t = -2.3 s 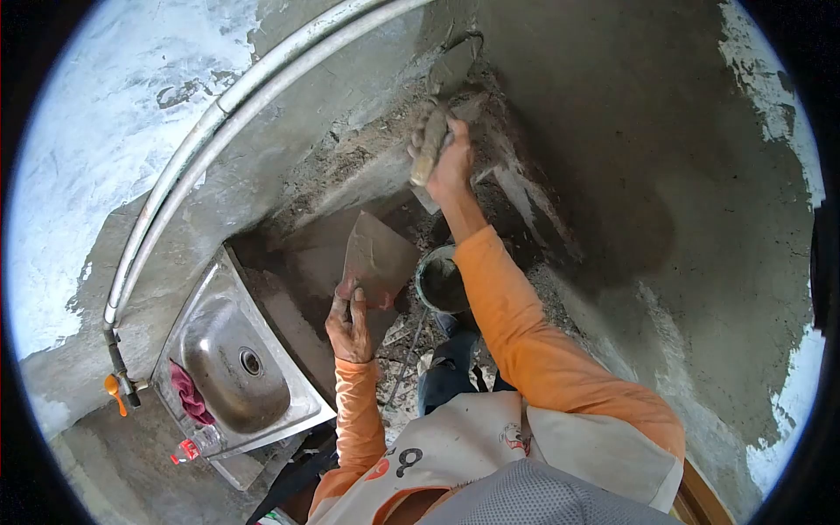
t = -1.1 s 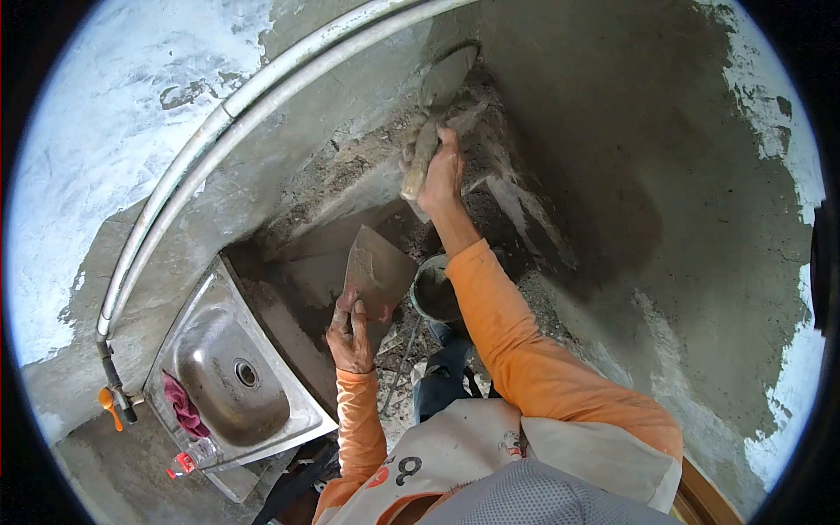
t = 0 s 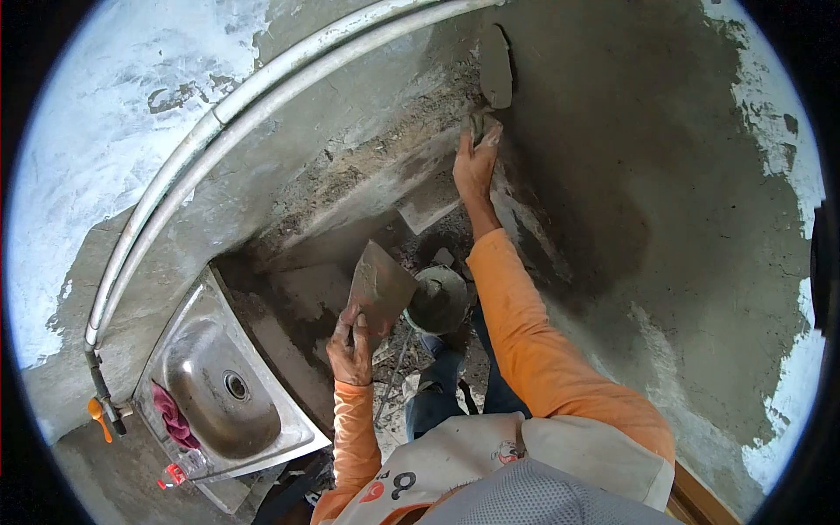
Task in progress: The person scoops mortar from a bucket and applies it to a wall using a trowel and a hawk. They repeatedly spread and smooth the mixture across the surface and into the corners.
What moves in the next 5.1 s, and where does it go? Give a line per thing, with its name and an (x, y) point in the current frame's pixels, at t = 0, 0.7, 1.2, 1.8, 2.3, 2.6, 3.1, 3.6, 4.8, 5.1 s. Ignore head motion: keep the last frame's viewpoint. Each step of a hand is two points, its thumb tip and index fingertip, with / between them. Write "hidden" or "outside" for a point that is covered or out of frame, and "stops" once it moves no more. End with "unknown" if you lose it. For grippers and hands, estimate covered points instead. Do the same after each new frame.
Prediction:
pointed steel trowel with wooden handle: (491, 92) (476, 101) (473, 35) (483, 57) (481, 71) (496, 72) (498, 74) (494, 91) (519, 86) (472, 75)
mortar-coated pink plastic hawk / spreader: (379, 289) (374, 317) (376, 348) (377, 349) (376, 353) (374, 357) (383, 362) stops
left hand: (358, 318)/(357, 306) (362, 347)/(363, 332) (369, 376)/(367, 361) (370, 376)/(369, 362) (369, 382)/(367, 369) (367, 384)/(366, 371) (374, 389)/(373, 376) stops
right hand: (462, 130)/(494, 126) (530, 109)/(507, 80) (482, 18)/(480, 15) (503, 39)/(507, 34) (496, 55)/(509, 48) (515, 69)/(526, 61) (525, 67)/(524, 55) (524, 94)/(510, 78) (539, 78)/(546, 65) (491, 70)/(490, 60)

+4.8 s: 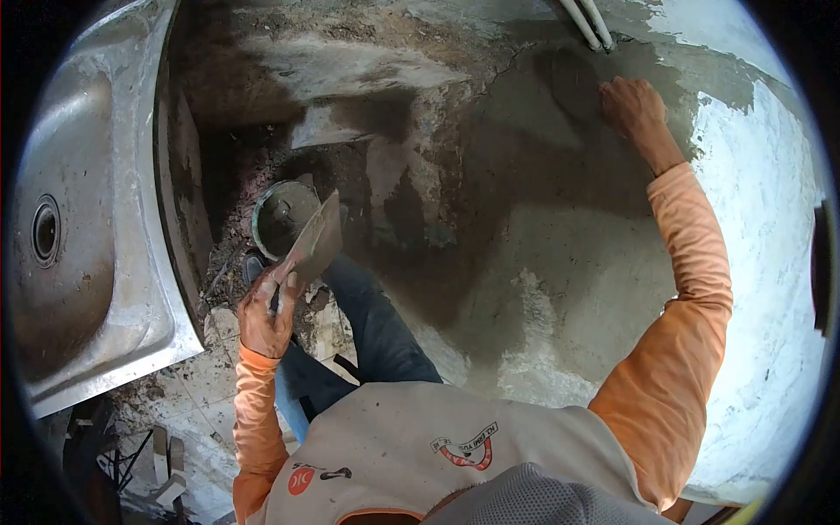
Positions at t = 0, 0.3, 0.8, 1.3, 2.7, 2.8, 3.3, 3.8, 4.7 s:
pointed steel trowel with wooden handle: (587, 89) (549, 59) (576, 69) (559, 130) (546, 88) (552, 125) (576, 63) (582, 140) (510, 93)
mortar-coated pink plastic hawk / spreader: (314, 244) (319, 238) (324, 229) (336, 225) (335, 226) (337, 226) (344, 225) (347, 219) (330, 230)
left hand: (286, 283)/(289, 261) (294, 277)/(294, 254) (296, 264)/(299, 245) (306, 261)/(308, 241) (308, 264)/(306, 246) (312, 262)/(310, 244) (317, 260)/(314, 241) (317, 254)/(316, 236) (305, 269)/(303, 251)
right hand: (607, 97)/(610, 95) (567, 68)/(567, 63) (603, 79)/(601, 73) (585, 129)/(578, 114) (565, 90)/(564, 83) (565, 117)/(568, 107) (595, 70)/(598, 62) (614, 153)/(617, 149) (532, 96)/(528, 87)

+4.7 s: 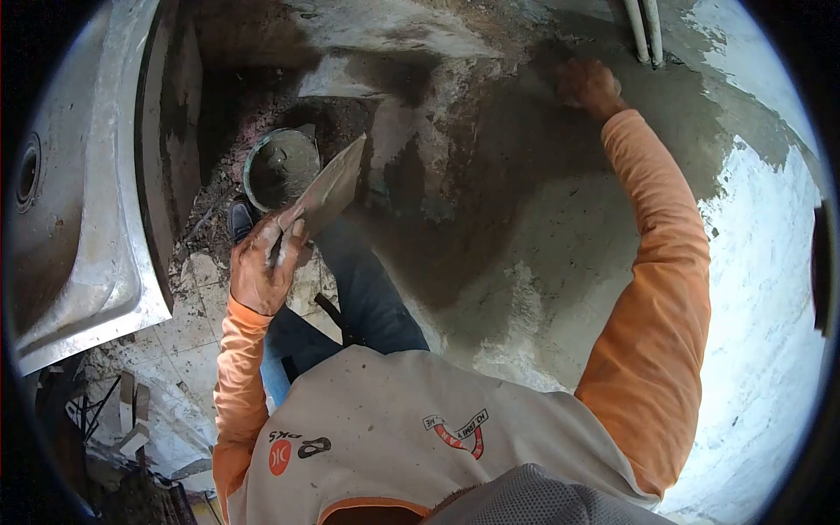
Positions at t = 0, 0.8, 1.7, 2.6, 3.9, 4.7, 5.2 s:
pointed steel trowel with wooden handle: (546, 81) (515, 70) (551, 104) (625, 138) (462, 288) (457, 296) (449, 294)
mortar-coated pink plastic hawk / spreader: (329, 192) (318, 195) (338, 201) (363, 183) (590, 67) (611, 142) (569, 82)
left hand: (296, 232)/(295, 211) (287, 239)/(287, 214) (305, 239)/(304, 217) (328, 220)/(324, 198) (570, 82)/(583, 63) (583, 165)/(616, 153) (553, 99)/(561, 82)
right hand: (569, 90)/(566, 80) (531, 80)/(532, 71) (571, 98)/(574, 100) (645, 139)/(646, 130) (476, 313)/(476, 310) (469, 319)/(468, 316) (461, 318)/(459, 315)

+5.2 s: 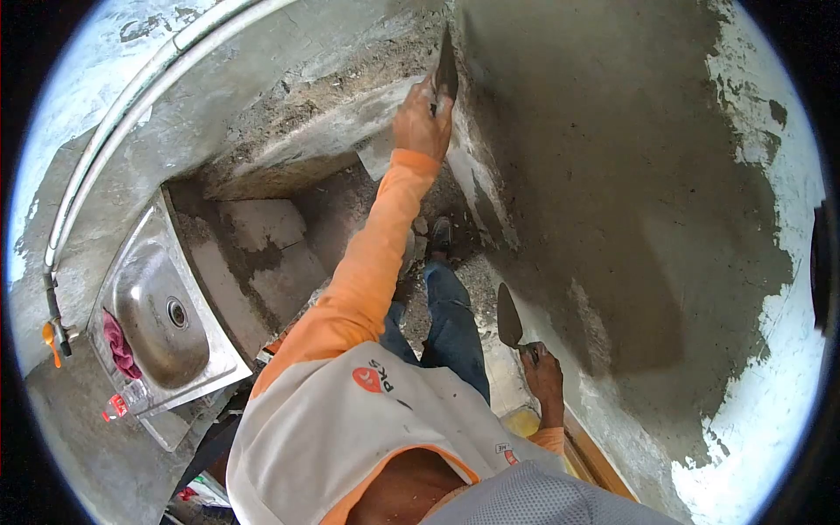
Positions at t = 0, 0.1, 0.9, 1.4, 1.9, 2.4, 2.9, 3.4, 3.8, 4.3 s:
pointed steel trowel with wooden handle: (512, 331) (513, 331) (516, 330) (531, 333) (524, 336) stops
mortar-coated pink plastic hawk / spreader: (446, 68) (454, 78) (523, 95) outside (688, 93) (670, 10) outside (561, 34) outside (474, 130)
left hand: (450, 100)/(438, 78) (454, 101)/(443, 85) (531, 151)/(532, 107) (545, 25)/outside (629, 183)/(681, 116) (633, 95)/(672, 39) outside (541, 106)/(554, 47) outside (486, 166)/(485, 133)

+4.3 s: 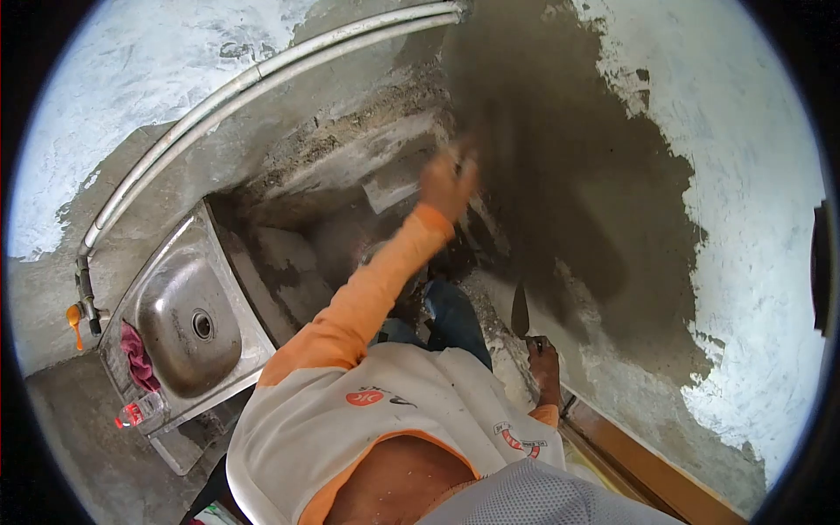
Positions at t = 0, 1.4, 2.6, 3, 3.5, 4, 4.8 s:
pointed steel trowel with wooden handle: (522, 324) (523, 330) (523, 352) (525, 347) (521, 354) stops
mortar-coated pink plastic hawk / spreader: (465, 142) (470, 80) (606, 217) (564, 164) (549, 226) (545, 147) (539, 180)
left hand: (475, 164)/(472, 144) (462, 80)/(457, 78) (589, 259)/(614, 235) (557, 198)/(573, 170) (539, 255)/(539, 229) (563, 167)/(554, 146) (526, 215)/(546, 192)
right hand: (532, 345)/(536, 345) (530, 349)/(533, 349) (528, 371)/(529, 372) (529, 368)/(532, 368) (526, 372)/(526, 372) stops

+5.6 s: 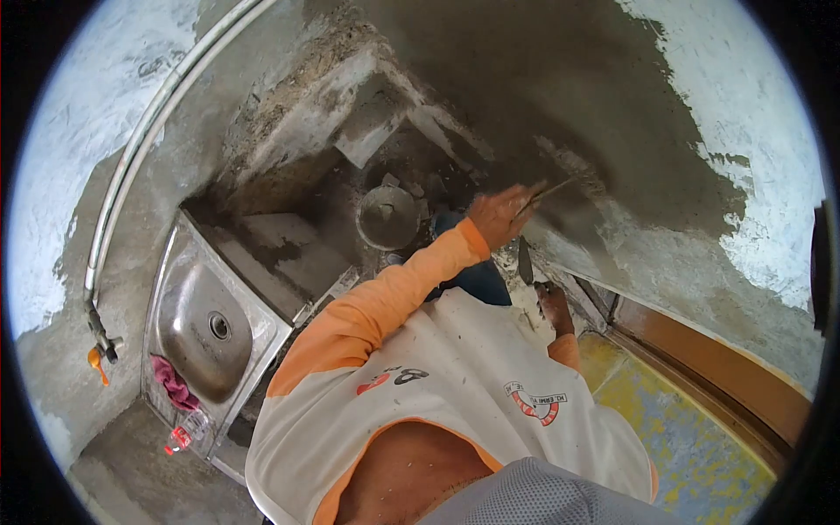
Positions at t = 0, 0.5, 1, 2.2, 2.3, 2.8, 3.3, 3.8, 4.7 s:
pointed steel trowel with wooden handle: (528, 272) (525, 262) (522, 253) (387, 234) (389, 232) (398, 226) (442, 226) (486, 204) (426, 93)
mortar-coated pink plastic hawk / spreader: (542, 196) (389, 211) (405, 262) (394, 323) (395, 321) (387, 295) (391, 256) (356, 205) (330, 73)
left hand: (527, 208)/(531, 186) (363, 223)/(363, 212) (390, 287)/(390, 276) (388, 337)/(388, 336) (389, 335)/(389, 334) (377, 309)/(377, 306) (366, 276)/(363, 253) (328, 244)/(324, 218) (323, 93)/(322, 86)
right hand: (539, 288)/(537, 291) (587, 341)/(588, 343) (528, 272)/(536, 266) (394, 242)/(398, 238) (395, 240)/(403, 234) (424, 238)/(418, 226) (476, 246)/(471, 225) (496, 241)/(506, 216) (443, 140)/(455, 117)

